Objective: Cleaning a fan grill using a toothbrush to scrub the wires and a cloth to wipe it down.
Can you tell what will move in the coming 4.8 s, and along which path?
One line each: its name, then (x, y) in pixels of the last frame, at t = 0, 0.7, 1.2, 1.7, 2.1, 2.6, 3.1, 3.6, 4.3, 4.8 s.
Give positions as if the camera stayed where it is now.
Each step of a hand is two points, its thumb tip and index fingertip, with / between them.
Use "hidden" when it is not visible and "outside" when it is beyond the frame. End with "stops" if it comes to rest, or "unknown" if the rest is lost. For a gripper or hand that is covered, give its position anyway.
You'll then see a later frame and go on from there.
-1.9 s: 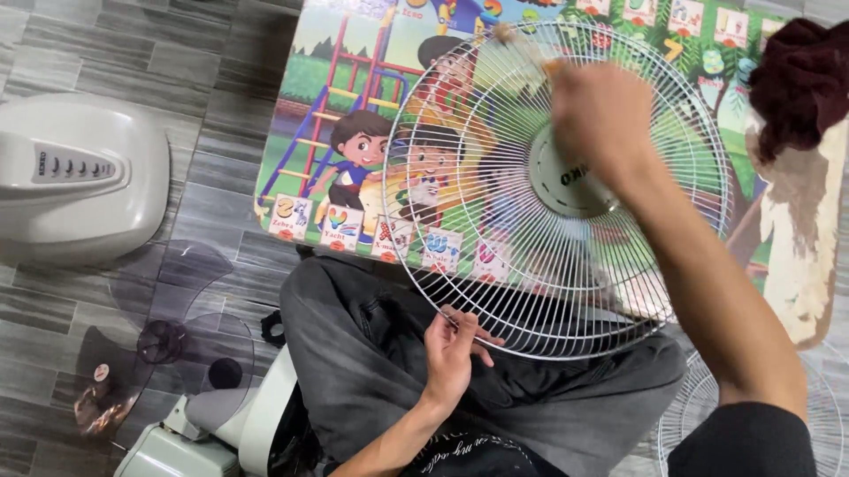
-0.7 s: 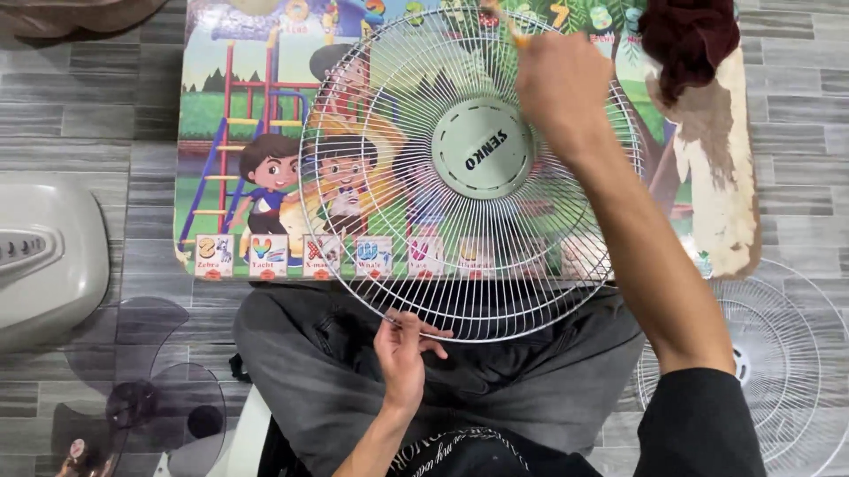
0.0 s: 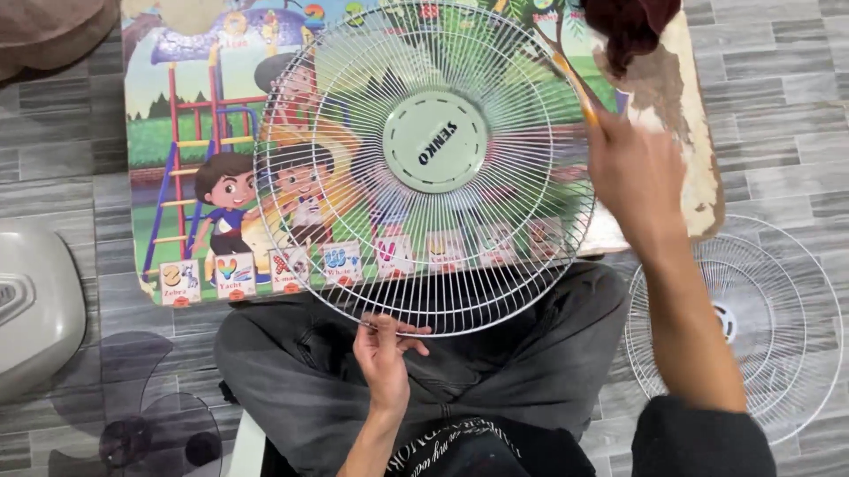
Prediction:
wire fan grill with green hub: (430, 156) (437, 147) (448, 136) (441, 144) (447, 140) (436, 144) (393, 151) (351, 165) (353, 159) (357, 167)
orange and white toothbrush: (576, 85) (593, 267) (577, 286) (584, 290) (571, 295) (560, 295) (618, 195) (588, 200) (534, 267) (512, 278)
left hand: (384, 319)/(393, 322) (374, 309)/(391, 324) (350, 297)/(381, 312) (343, 294)/(372, 308) (331, 293)/(371, 311) (310, 294)/(352, 318) (174, 292)/(226, 325) (111, 277)/(165, 305) (98, 231)/(145, 245) (155, 234)/(179, 233)
right hand: (596, 124)/(596, 115) (591, 286)/(594, 271) (571, 303)/(566, 301) (583, 307)/(583, 296) (568, 315)/(563, 326) (565, 304)/(574, 290) (616, 219)/(586, 222) (543, 226)/(553, 239) (465, 311)/(507, 308) (468, 317)/(490, 314)

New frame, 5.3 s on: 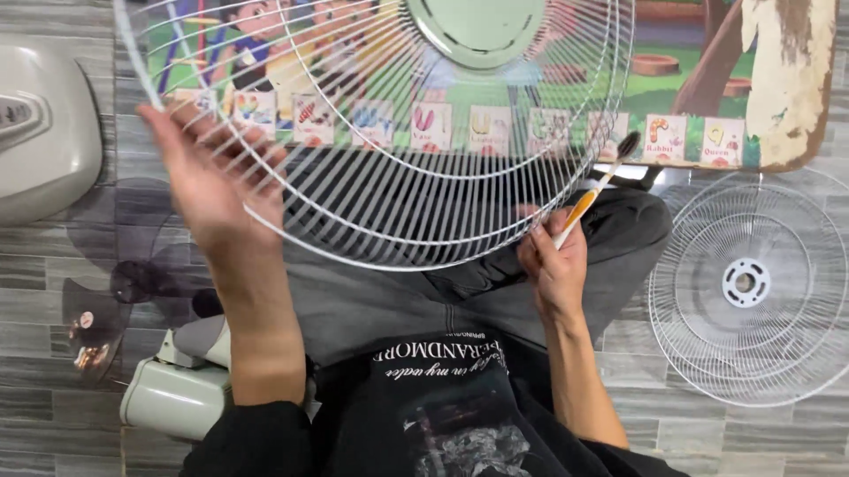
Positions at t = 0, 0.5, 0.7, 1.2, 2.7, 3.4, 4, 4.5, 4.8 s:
wire fan grill with green hub: (424, 60) (426, 71) (400, 50) (382, 34) (383, 49) (440, 84) (477, 96) (532, 105) (611, 71)
orange and white toothbrush: (589, 196) (581, 207) (551, 253) (551, 246) (777, 40) outside outside hidden hidden
left hand: (142, 122)/(203, 124) (172, 207)/(228, 194) (187, 196)/(212, 146) (189, 210)/(200, 157) (79, 223)/(141, 267) (149, 227)/(181, 169) (157, 238)/(226, 204) (228, 205)/(280, 211) (257, 171)/(300, 207)
right hand: (534, 234)/(554, 232) (574, 222)/(546, 227) (531, 273)/(519, 270) (533, 271)/(515, 262) (760, 90)/(722, 123) outside/(793, 96) outside unknown

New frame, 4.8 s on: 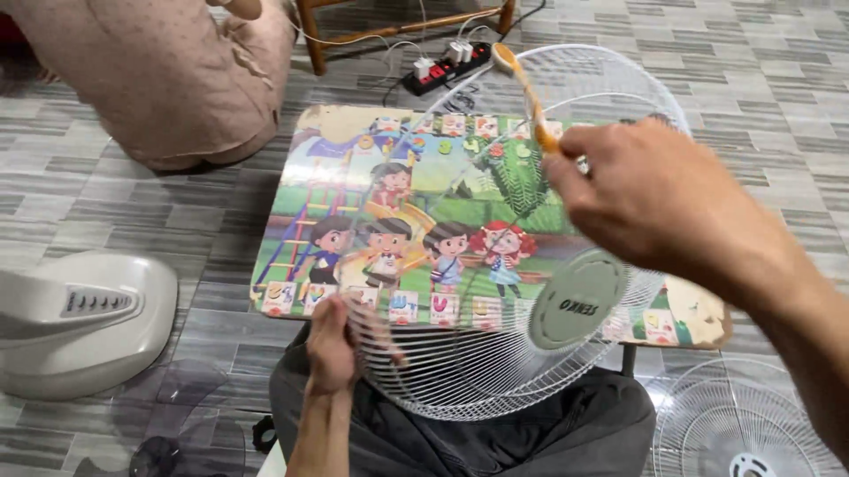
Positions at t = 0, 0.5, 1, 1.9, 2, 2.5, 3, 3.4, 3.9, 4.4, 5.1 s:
wire fan grill with green hub: (531, 252) (545, 191) (537, 188) (494, 188) (485, 193) (504, 219) (482, 220) (464, 214) (439, 208) (467, 235) (537, 217)
orange and white toothbrush: (533, 113) (443, 186) (396, 254) (431, 331) (439, 354) (511, 398) (578, 396) (625, 369) (667, 327) (752, 224) (797, 195)
left hand: (333, 300)/(352, 326) (350, 240)/(389, 259) (348, 234)/(393, 235) (354, 222)/(385, 245) (353, 224)/(380, 265) (339, 217)/(364, 238) (302, 215)/(318, 246) (285, 223)/(308, 240) (267, 226)/(276, 252) (263, 244)/(287, 263) (340, 149)/(355, 100)
right hand: (549, 159)/(564, 192) (464, 228)/(502, 251) (436, 301)/(453, 302) (454, 366)/(460, 361) (462, 385)/(470, 385) (536, 411)/(536, 403) (600, 398)/(602, 399) (642, 368)/(655, 373) (680, 318)/(697, 319) (743, 251)/(716, 277) (789, 205)/(759, 211)

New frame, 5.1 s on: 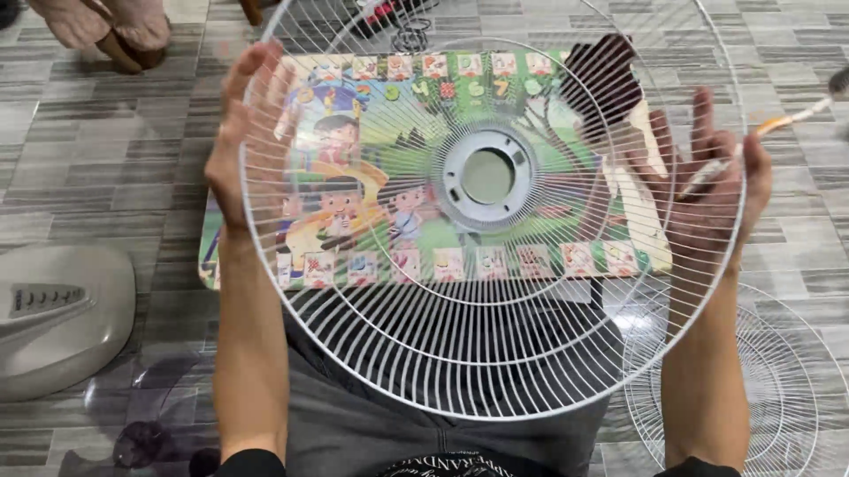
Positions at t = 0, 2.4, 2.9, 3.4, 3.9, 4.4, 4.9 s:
wire fan grill with green hub: (488, 175) (280, 254) (291, 174) (258, 157) (320, 167) (338, 185) (345, 187)
orange and white toothbrush: (763, 130) (573, 212) stops
dark maroon cloth: (601, 82) hidden hidden (557, 206) (474, 219) (488, 221) (491, 223)
left hand: (248, 111)/(257, 49) (136, 454)/(89, 377) (136, 384)/(103, 293) (134, 385)/(70, 318) (156, 351)/(81, 277) (182, 336)/(120, 300) (179, 346)/(107, 288)

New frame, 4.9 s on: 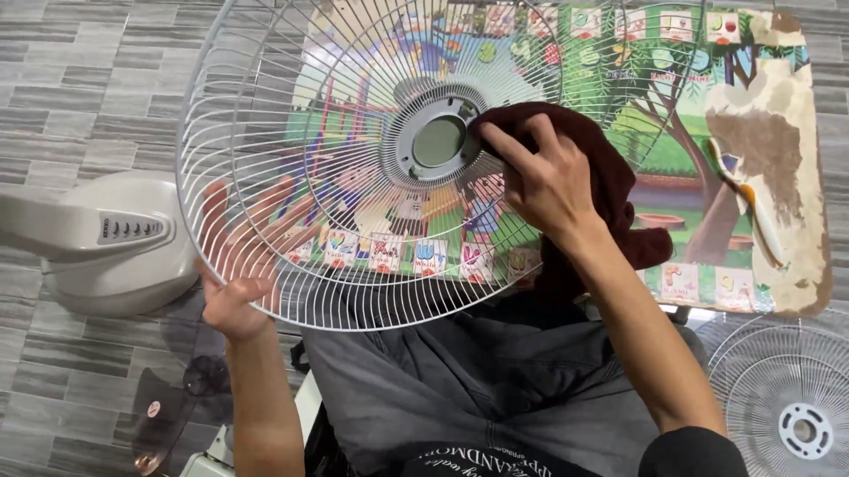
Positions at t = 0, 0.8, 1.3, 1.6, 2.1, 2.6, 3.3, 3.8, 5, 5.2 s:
wire fan grill with green hub: (438, 135) (434, 132) (440, 134) (442, 129) (446, 123) (441, 128) (455, 133) (452, 136) (448, 134) (457, 133)
dark maroon cloth: (600, 196) (581, 228) (578, 226) (582, 225) (565, 217) (560, 221) (560, 229) (557, 231) (564, 233) (570, 231)
left hand: (267, 281)/(206, 217) (278, 269)/(228, 207) (289, 270)/(237, 217) (284, 276)/(234, 223) (287, 273)/(237, 212) (288, 279)/(255, 212) (299, 281)/(274, 218) (302, 286)/(271, 218) (305, 306)/(275, 220) (300, 316)/(246, 262)
right hand: (507, 155)/(485, 128) (460, 198)/(450, 155) (459, 162)/(442, 125) (468, 159)/(450, 126) (438, 171)/(418, 140) (440, 193)/(416, 165) (432, 203)/(422, 175) (422, 210)/(421, 175) (453, 188)/(433, 164) (452, 187)/(437, 168)

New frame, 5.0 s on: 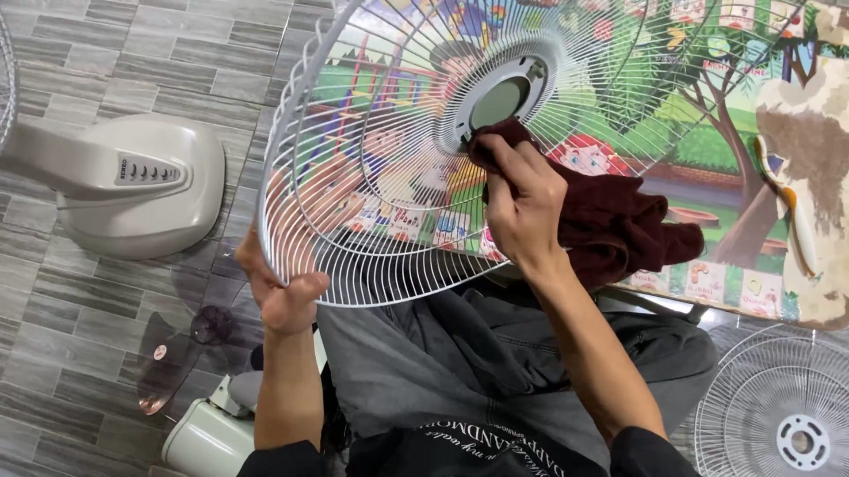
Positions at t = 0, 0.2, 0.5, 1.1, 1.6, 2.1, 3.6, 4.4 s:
wire fan grill with green hub: (494, 103) (501, 102) (511, 110) (510, 114) (495, 105) (504, 110) (497, 106) (489, 100)
left hand: (326, 281)/(299, 188) (319, 289)/(267, 231) (321, 292)/(269, 236) (328, 298)/(276, 232) (313, 282)/(274, 245) (319, 290)/(273, 243) (319, 286)/(289, 263) (329, 291)/(291, 245)
right hand: (490, 164)/(472, 136) (489, 163)/(476, 141) (484, 157)/(480, 144) (490, 157)/(485, 143) (476, 177)/(479, 151) (461, 177)/(464, 152) (527, 117)/(542, 76) (506, 129)/(535, 73)

